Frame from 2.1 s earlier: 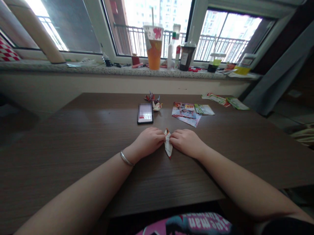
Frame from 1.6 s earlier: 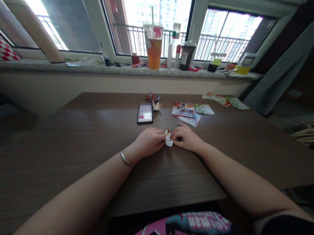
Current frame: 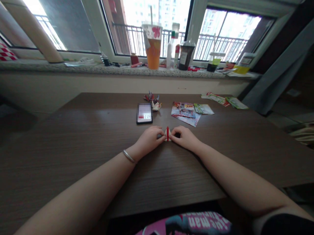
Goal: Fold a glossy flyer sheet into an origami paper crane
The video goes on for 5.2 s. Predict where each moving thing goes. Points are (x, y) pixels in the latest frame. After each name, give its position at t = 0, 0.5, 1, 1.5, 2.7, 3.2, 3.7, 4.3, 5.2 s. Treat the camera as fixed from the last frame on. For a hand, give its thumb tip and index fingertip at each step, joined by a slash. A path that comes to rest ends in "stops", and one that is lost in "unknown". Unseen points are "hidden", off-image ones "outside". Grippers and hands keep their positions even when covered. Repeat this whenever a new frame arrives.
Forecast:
left hand: (166, 137)/(164, 138) (167, 137)/(164, 138) (167, 136)/(162, 136) (166, 135)/(165, 132) (167, 136)/(167, 126) (164, 134)/(163, 131) (163, 135)/(160, 135) (165, 140)/(166, 140) (165, 139)/(163, 139)
right hand: (170, 136)/(172, 139) (170, 135)/(173, 137) (170, 135)/(173, 138) (170, 135)/(169, 134) (169, 136)/(170, 133) (169, 137)/(169, 136) (170, 142)/(171, 139) stops

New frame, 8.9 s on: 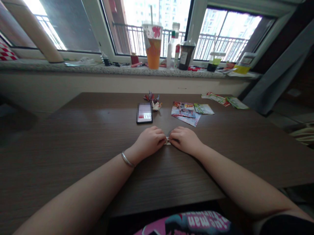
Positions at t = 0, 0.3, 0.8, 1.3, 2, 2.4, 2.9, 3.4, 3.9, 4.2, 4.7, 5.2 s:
folded red and white flyer paper: (167, 140) (167, 141) (168, 141) (166, 137) (165, 133) (165, 133) (167, 130) (167, 132) (166, 133) (165, 134) stops
left hand: (166, 140)/(163, 142) (165, 142)/(163, 144) (165, 145)/(163, 143) (166, 139)/(164, 138) (167, 134)/(167, 133) (166, 135)/(168, 135) (162, 129)/(160, 129) (166, 134)/(162, 126) (165, 135)/(166, 132) (166, 135)/(167, 134) (166, 137)/(167, 132) (167, 138)/(168, 135)
right hand: (170, 141)/(171, 142) (170, 145)/(171, 143) (171, 143)/(173, 143) (173, 139)/(172, 139) (170, 136)/(171, 137) (170, 137)/(173, 139) (174, 133)/(175, 135) (173, 134)/(172, 132) (173, 135)/(171, 134) (173, 137)/(171, 135) (174, 138)/(174, 139) (173, 138)/(172, 138)

